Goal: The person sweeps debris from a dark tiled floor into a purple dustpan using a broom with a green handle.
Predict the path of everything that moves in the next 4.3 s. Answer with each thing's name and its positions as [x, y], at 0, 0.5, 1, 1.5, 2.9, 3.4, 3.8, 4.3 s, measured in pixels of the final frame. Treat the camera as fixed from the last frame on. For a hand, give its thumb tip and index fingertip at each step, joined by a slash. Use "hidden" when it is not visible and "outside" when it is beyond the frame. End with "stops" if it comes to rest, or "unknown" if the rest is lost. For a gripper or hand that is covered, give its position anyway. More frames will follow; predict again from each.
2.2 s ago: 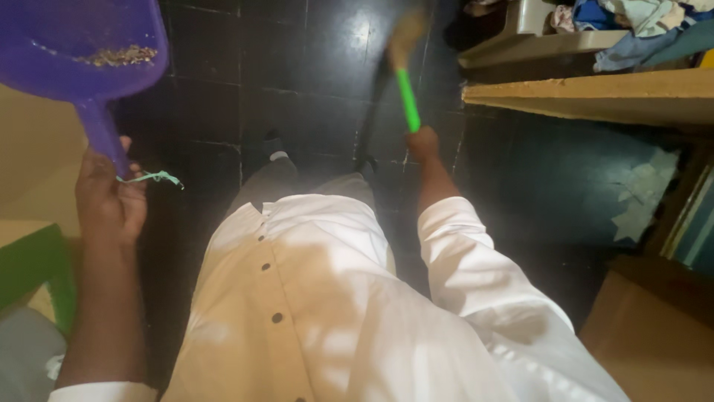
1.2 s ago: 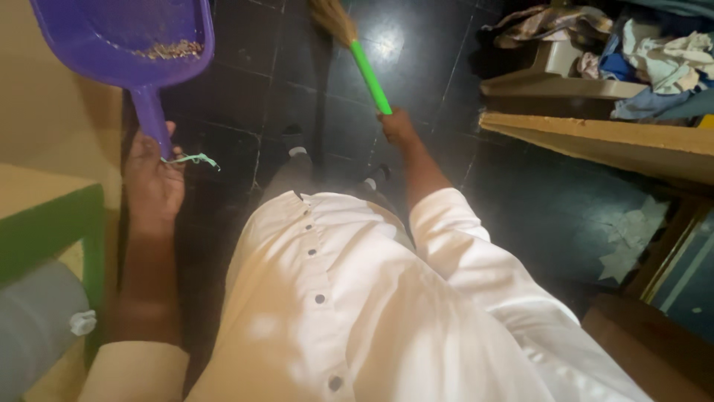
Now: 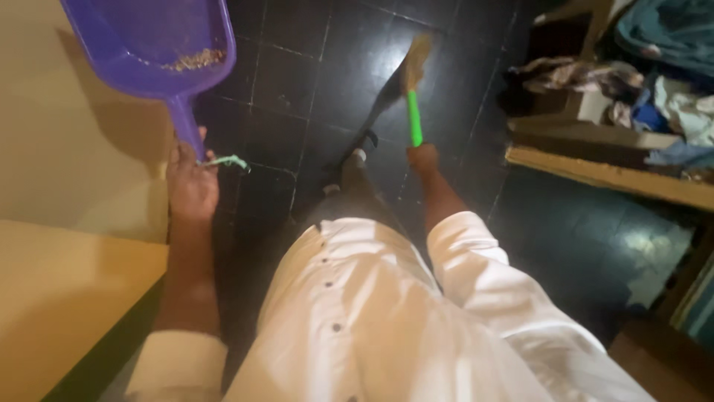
purple dustpan: [158, 47] outside outside outside outside outside outside [150, 7]
broom with green handle: [412, 94] [379, 31] [399, 80] [329, 27] outside outside outside outside
left hand: [181, 148]/[182, 130] [209, 81]/[208, 63] [202, 29]/[206, 14] [95, 39]/[103, 27] [104, 71]/[114, 63] [128, 72]/[136, 62] [153, 88]/[160, 81] [171, 103]/[173, 94]
right hand: [409, 149]/[418, 151] [403, 122]/[412, 114] [403, 136]/[402, 132] [343, 101]/[351, 104] [280, 25]/[288, 34] [363, 7]/outside [401, 39]/[412, 17] [385, 58]/[392, 41]

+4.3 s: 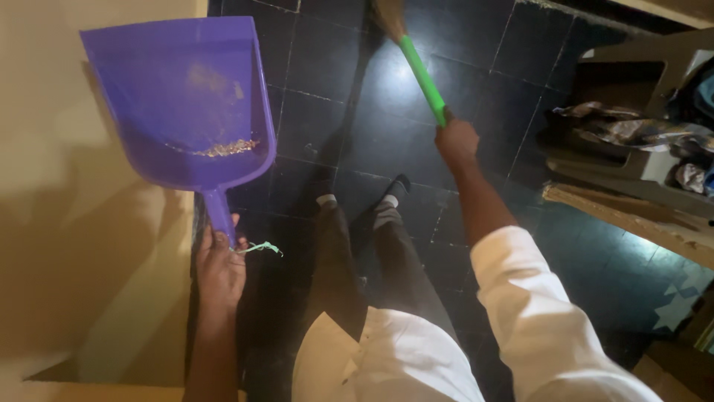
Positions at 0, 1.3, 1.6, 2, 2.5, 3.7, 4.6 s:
purple dustpan: [187, 117] [196, 128] [199, 112] [219, 57] [214, 31] [219, 176] [95, 59]
broom with green handle: [411, 49] [384, 75] [446, 113] [434, 117] [509, 126] [500, 164] [479, 115]
left hand: [220, 234]/[217, 210] [231, 237]/[227, 218] [231, 233]/[227, 209] [231, 211]/[227, 179] [220, 185]/[224, 147] [251, 278]/[241, 244] [149, 203]/[151, 168]
right hand: [441, 128]/[448, 108] [450, 149]/[452, 129] [474, 226]/[487, 215] [451, 191]/[458, 195] [507, 225]/[520, 232] [506, 211]/[509, 210] [474, 161]/[477, 154]

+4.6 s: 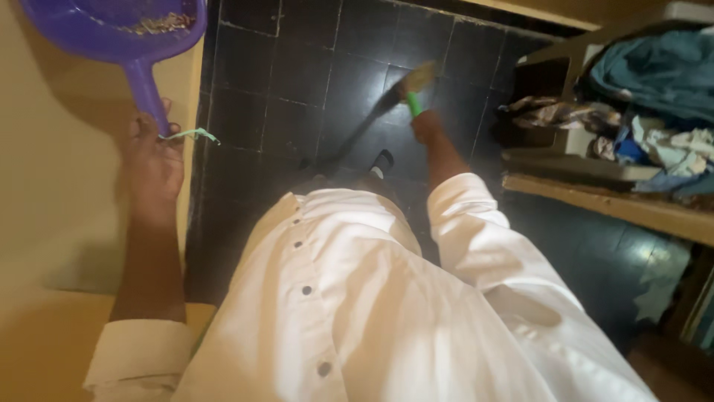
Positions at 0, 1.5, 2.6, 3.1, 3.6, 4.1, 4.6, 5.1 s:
purple dustpan: [121, 25] outside outside outside outside outside outside outside
broom with green handle: [412, 97] [376, 51] [368, 59] [358, 29] [315, 48] [360, 45] [314, 20] [308, 64]
left hand: [146, 116]/[150, 100] [98, 58]/[104, 42] [125, 75]/[129, 60] [111, 55]/[119, 41] [85, 55]/[94, 42] [84, 40]/[94, 30] [94, 55]/[101, 46] [104, 73]/[112, 65]
right hand: [413, 135]/[416, 130] [403, 93]/[408, 86] [384, 96]/[389, 95] [396, 75]/[396, 56] [356, 91]/[360, 84] [379, 94]/[383, 86] [359, 77]/[360, 64] [355, 98]/[343, 86]

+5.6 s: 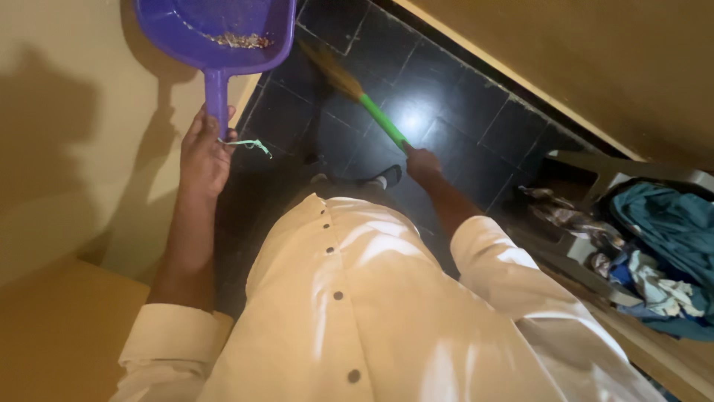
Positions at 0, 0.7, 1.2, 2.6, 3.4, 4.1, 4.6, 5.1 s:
purple dustpan: [216, 29] [225, 43] [237, 52] [381, 83] [403, 210] [430, 267] [441, 252] [414, 279]
broom with green handle: [365, 100] [381, 82] [402, 106] [457, 177] [436, 237] [418, 276] [448, 337] [418, 287]
left hand: [211, 115]/[216, 99] [216, 131]/[221, 114] [225, 137]/[230, 119] [336, 151]/[341, 132] [364, 253]/[369, 236] [385, 295]/[391, 277] [387, 275]/[396, 260] [363, 304]/[371, 288]
right hand: [410, 160]/[404, 141] [400, 146]/[400, 129] [407, 156]/[409, 144] [452, 249]/[465, 240] [432, 299]/[442, 290] [416, 322]/[422, 315] [416, 366]/[416, 376] [395, 341]/[402, 342]

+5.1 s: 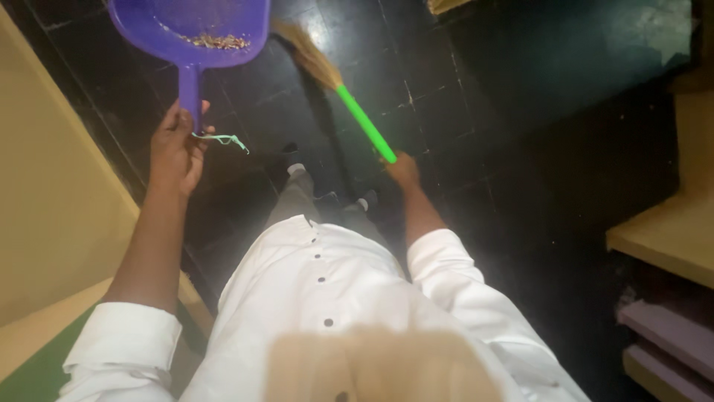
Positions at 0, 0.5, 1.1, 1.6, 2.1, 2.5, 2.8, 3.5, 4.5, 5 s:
purple dustpan: [192, 27] [194, 55] [231, 82] [256, 67] [227, 44] [210, 36] outside outside outside outside
broom with green handle: [343, 92] [447, 138] [444, 122] [445, 172] [446, 127] [451, 141] [387, 95] [345, 66] [366, 21] outside
left hand: [183, 109]/[187, 93] [198, 145]/[198, 127] [235, 157]/[234, 140] [256, 150]/[251, 137] [236, 135]/[236, 118] [224, 131]/[223, 116] [196, 88]/[202, 77] [138, 44]/[149, 34] [68, 8]/[77, 2] [75, 28]/[85, 20]
right hand: [380, 158]/[392, 154] [439, 179]/[451, 186] [443, 195]/[452, 193] [436, 212]/[443, 215] [447, 208]/[453, 208] [437, 185]/[447, 194] [392, 154]/[400, 160] [366, 139]/[377, 140] [364, 88]/[374, 91] [342, 48]/[349, 47]

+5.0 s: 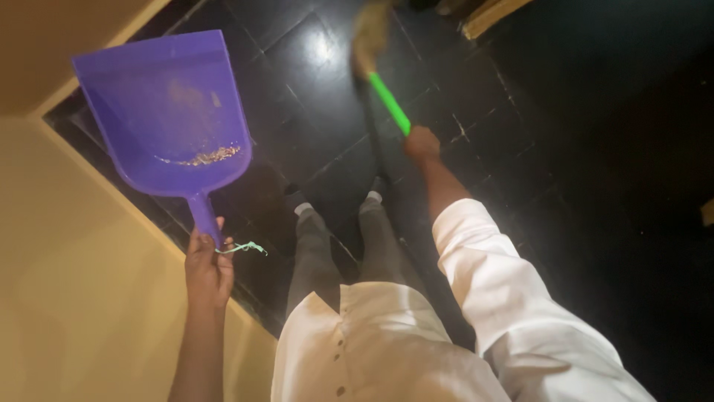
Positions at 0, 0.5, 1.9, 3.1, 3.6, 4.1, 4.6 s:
purple dustpan: [170, 125] [133, 153] [49, 148] outside outside outside outside
broom with green handle: [375, 79] [379, 85] [337, 114] [345, 112] [285, 89] [208, 128] [224, 77]
left hand: [205, 235]/[206, 218] [180, 258]/[182, 240] [121, 243]/[125, 222] [39, 244]/[43, 218] outside outside outside
right hand: [408, 138]/[413, 132] [385, 152]/[393, 149] [371, 172]/[380, 174] [366, 153]/[378, 151] [334, 162]/[349, 158] [259, 174]/[273, 169] [273, 148]/[286, 147]

